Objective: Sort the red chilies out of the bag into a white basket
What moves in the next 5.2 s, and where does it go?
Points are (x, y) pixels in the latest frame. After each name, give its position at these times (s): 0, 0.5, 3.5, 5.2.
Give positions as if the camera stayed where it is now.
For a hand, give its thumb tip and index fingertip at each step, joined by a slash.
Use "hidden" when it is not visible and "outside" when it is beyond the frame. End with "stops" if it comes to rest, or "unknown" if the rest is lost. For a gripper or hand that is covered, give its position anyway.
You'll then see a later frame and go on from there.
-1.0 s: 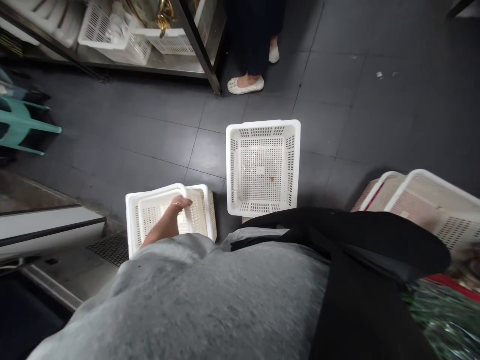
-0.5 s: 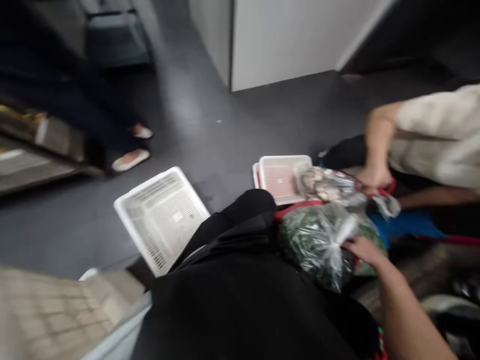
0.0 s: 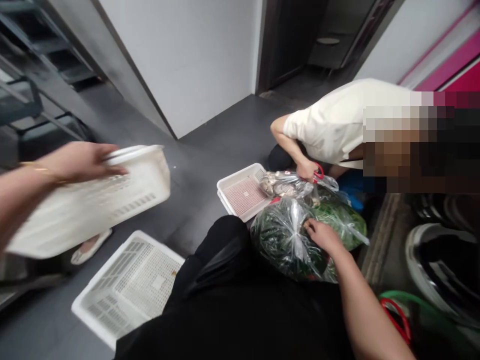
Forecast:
white perforated plastic basket: (86, 200) (222, 136) (262, 124) (262, 124)
white perforated plastic basket: (89, 208) (220, 148) (241, 143) (161, 178)
left hand: (136, 156)/(130, 154) (225, 151)/(225, 150) (232, 152)/(231, 155) (173, 198)/(170, 188)

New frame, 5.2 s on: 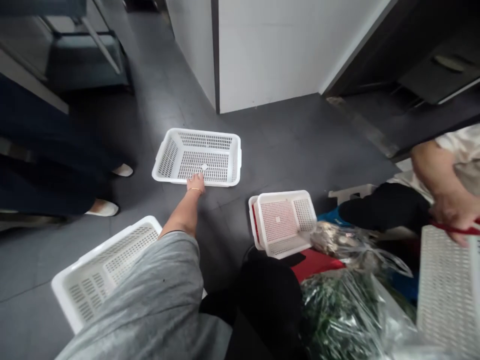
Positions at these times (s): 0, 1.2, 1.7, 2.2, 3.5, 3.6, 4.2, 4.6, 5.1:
clear plastic bag of green chilies: (349, 318) (349, 318) (349, 318) (341, 308) (351, 315) (359, 322) (386, 343) (365, 324) (358, 322)

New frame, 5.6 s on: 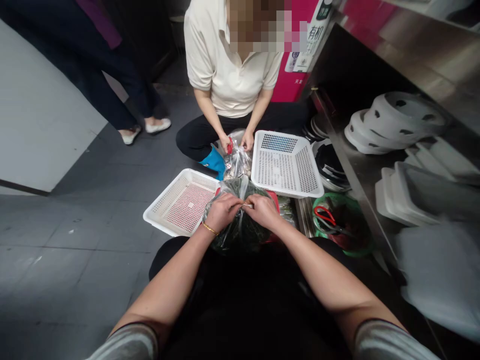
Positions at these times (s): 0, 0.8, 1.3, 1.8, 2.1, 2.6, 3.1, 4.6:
left hand: (241, 204)/(244, 204) (237, 207)/(239, 209) (227, 210)/(233, 215) (233, 211)/(235, 213) (233, 211)/(234, 212) (236, 212)/(237, 213) (233, 211)/(233, 211) (233, 212)/(232, 215)
right hand: (243, 205)/(247, 208) (243, 206)/(246, 210) (238, 212)/(239, 215) (238, 211)/(242, 214) (238, 211)/(241, 213) (240, 211)/(244, 214) (241, 213)/(244, 216) (238, 214)/(239, 213)

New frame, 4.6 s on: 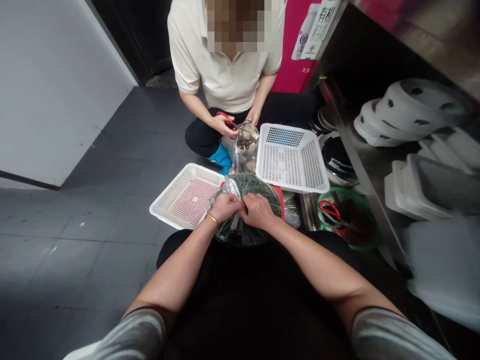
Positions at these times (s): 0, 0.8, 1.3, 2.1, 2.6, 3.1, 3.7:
clear plastic bag of green chilies: (245, 209) (242, 211) (242, 212) (242, 211) (244, 212) (249, 212) (250, 218)

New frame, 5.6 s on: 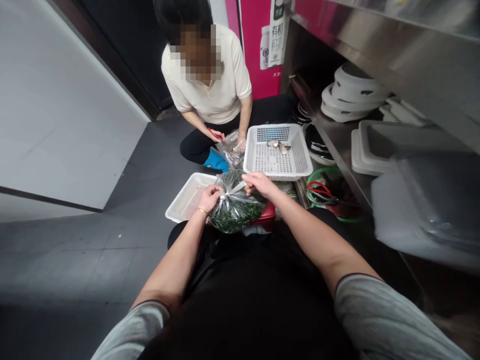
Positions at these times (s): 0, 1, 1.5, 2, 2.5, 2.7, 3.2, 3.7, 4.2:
left hand: (223, 191)/(223, 192) (193, 213)/(190, 216) (233, 213)/(226, 218) (228, 236)/(219, 237) (223, 218)/(225, 218) (234, 205)/(235, 202) (248, 204)/(248, 208) (245, 197)/(245, 197) (235, 193)/(228, 192)
right hand: (240, 177)/(248, 185) (291, 174)/(290, 176) (244, 207)/(246, 206) (269, 201)/(264, 199) (255, 202)/(255, 200) (247, 190)/(248, 191) (247, 197)/(247, 195) (247, 194)/(250, 195) (249, 196)/(246, 191)

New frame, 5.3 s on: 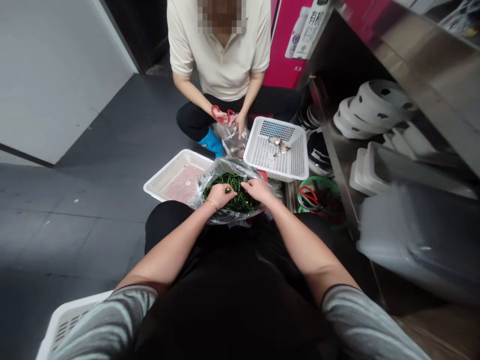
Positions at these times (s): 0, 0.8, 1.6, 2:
handful of green chilies: (228, 190) (229, 192) (219, 193) (217, 195)
left hand: (235, 192)/(233, 194) (236, 198)/(229, 201) (228, 190)/(228, 190) (225, 188)/(224, 193)
right hand: (239, 184)/(245, 193) (233, 186)/(235, 190) (225, 195)/(235, 202) (222, 201)/(229, 211)

